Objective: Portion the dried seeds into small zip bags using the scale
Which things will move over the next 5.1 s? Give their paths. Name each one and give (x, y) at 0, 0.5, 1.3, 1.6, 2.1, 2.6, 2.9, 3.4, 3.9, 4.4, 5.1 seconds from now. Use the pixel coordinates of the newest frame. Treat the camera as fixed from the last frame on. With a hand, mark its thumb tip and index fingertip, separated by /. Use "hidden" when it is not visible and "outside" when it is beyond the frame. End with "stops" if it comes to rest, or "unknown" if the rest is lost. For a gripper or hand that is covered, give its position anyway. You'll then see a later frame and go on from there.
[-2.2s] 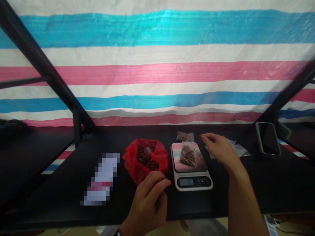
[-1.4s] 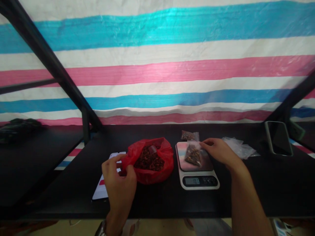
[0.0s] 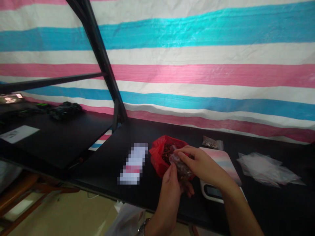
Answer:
small zip bag of seeds: (181, 168) (182, 160) (213, 162) (213, 162) (213, 162) (213, 162) (213, 162) (211, 166) (177, 176) (173, 171) (171, 168)
left hand: (178, 159)/(184, 167) (181, 160)/(178, 151) (187, 171)/(195, 166) (190, 182)/(201, 178) (190, 185)/(201, 182) (187, 183)/(197, 181) (188, 183)/(199, 182) (196, 182)/(189, 162) (195, 178)/(192, 179) (182, 168)/(182, 169) (181, 162)/(179, 164)
right hand: (178, 152)/(172, 156) (189, 151)/(185, 146) (239, 146)/(231, 145) (233, 147)/(226, 149) (229, 149)/(223, 151) (224, 150)/(218, 149) (222, 150)/(217, 150) (216, 159)/(217, 164) (177, 152)/(171, 147) (176, 148)/(176, 148) (177, 157)/(176, 148)

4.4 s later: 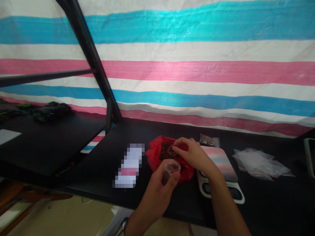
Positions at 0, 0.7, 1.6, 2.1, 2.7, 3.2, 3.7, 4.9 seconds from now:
small zip bag of seeds: (171, 172) (169, 169) (212, 158) (212, 162) (212, 162) (213, 162) (214, 156) (178, 168)
left hand: (180, 168)/(180, 168) (179, 162)/(176, 164) (170, 159)/(174, 154) (182, 182)/(186, 171) (176, 178)/(181, 175) (177, 176)/(180, 172) (179, 176)/(182, 171) (177, 162)/(185, 168)
right hand: (173, 147)/(173, 147) (174, 158)/(173, 148) (217, 145)/(216, 151) (235, 139)/(230, 141) (226, 143)/(220, 142) (219, 149)/(214, 150) (218, 147)/(216, 151) (177, 155)/(173, 156)

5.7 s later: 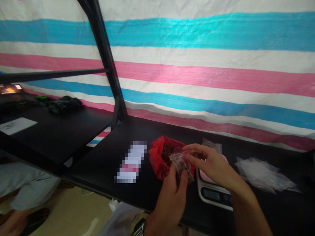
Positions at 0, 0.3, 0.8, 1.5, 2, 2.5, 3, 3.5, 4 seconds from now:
small zip bag of seeds: (181, 167) (195, 159) (220, 157) (230, 155) (219, 168) (219, 168) (219, 168) (205, 159) (206, 159)
left hand: (188, 168)/(186, 164) (183, 168)/(179, 159) (178, 166)/(171, 160) (183, 166)/(176, 159) (182, 165)/(176, 159) (177, 167)/(175, 163) (172, 169)/(170, 165) (191, 175)/(184, 162) (211, 144)/(205, 148)
right hand: (185, 155)/(182, 153) (205, 151)/(203, 154) (234, 155)/(231, 158) (244, 155)/(238, 158) (228, 153)/(223, 154) (236, 149)/(228, 149) (227, 153)/(222, 155) (217, 153)/(215, 157) (213, 142)/(212, 142)

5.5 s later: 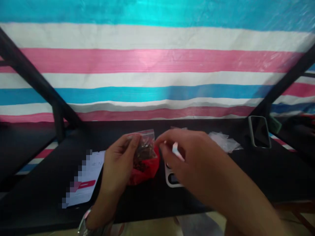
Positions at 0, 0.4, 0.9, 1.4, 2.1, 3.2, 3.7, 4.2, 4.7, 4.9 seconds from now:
small zip bag of seeds: (145, 147) (145, 147) (140, 145) (137, 145) (135, 144) (166, 126) stops
small clear zip bag: hidden hidden hidden hidden hidden hidden hidden hidden (208, 143) (199, 133)
left hand: (145, 134)/(144, 138) (144, 135)/(147, 136) (135, 136)/(140, 137) (131, 136)/(136, 137) (125, 136)/(131, 138) (117, 141)/(122, 140) (119, 149)/(120, 143) (114, 150)/(121, 139) (113, 146)/(114, 137) (120, 143)/(125, 137)
right hand: (161, 139)/(157, 136) (146, 136)/(146, 138) (140, 136)/(144, 139) (139, 135)/(143, 137) (134, 132)/(138, 135) (180, 125)/(182, 122) (170, 129)/(168, 128) (170, 127)/(167, 126) (210, 137)/(209, 136) (196, 128)/(193, 129)

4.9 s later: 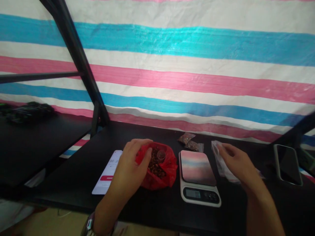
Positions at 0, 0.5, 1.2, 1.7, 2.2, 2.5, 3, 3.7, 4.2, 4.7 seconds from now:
small clear zip bag: (218, 152) (173, 152) (165, 149) (150, 166) (159, 166) (155, 169) (153, 168) (140, 167) (139, 203) hidden
small clear plastic scoop cup: (161, 155) hidden hidden hidden hidden hidden hidden (158, 156) (155, 160) (165, 153)
left hand: (150, 149)/(153, 144) (173, 164)/(170, 144) (162, 151)/(164, 151) (159, 157)/(159, 152) (165, 157)/(166, 154) (162, 160)/(168, 159) (158, 161)/(163, 153) (145, 159)/(150, 156) (146, 195)/(148, 197) unknown
right hand: (216, 146)/(212, 146) (170, 148)/(164, 156) (165, 149)/(165, 143) (157, 155)/(149, 159) (164, 155)/(156, 158) (161, 163)/(159, 168) (158, 159)/(153, 163) (162, 152)/(159, 152) (156, 161)/(158, 161) (165, 154)/(163, 149)

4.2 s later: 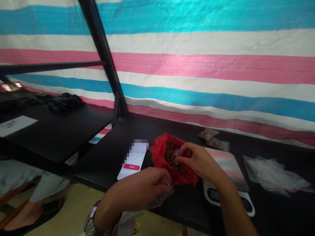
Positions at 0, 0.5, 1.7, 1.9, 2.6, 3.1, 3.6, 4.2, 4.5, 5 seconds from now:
small clear zip bag: (162, 195) hidden (163, 162) (161, 156) (170, 161) (169, 161) (166, 158) (156, 148) (159, 163) (161, 155)
small clear plastic scoop cup: (177, 154) (187, 147) (176, 152) (173, 153) (180, 145) (176, 142) (173, 138) (183, 138) (176, 144) (175, 150)
right hand: (177, 155)/(180, 155) (186, 149)/(183, 144) (176, 152)/(174, 149) (172, 154)/(170, 153) (184, 142)/(180, 140) (183, 146)/(178, 136) (179, 144)/(178, 130) (185, 142)/(184, 134) (177, 145)/(175, 144) (173, 152)/(170, 150)

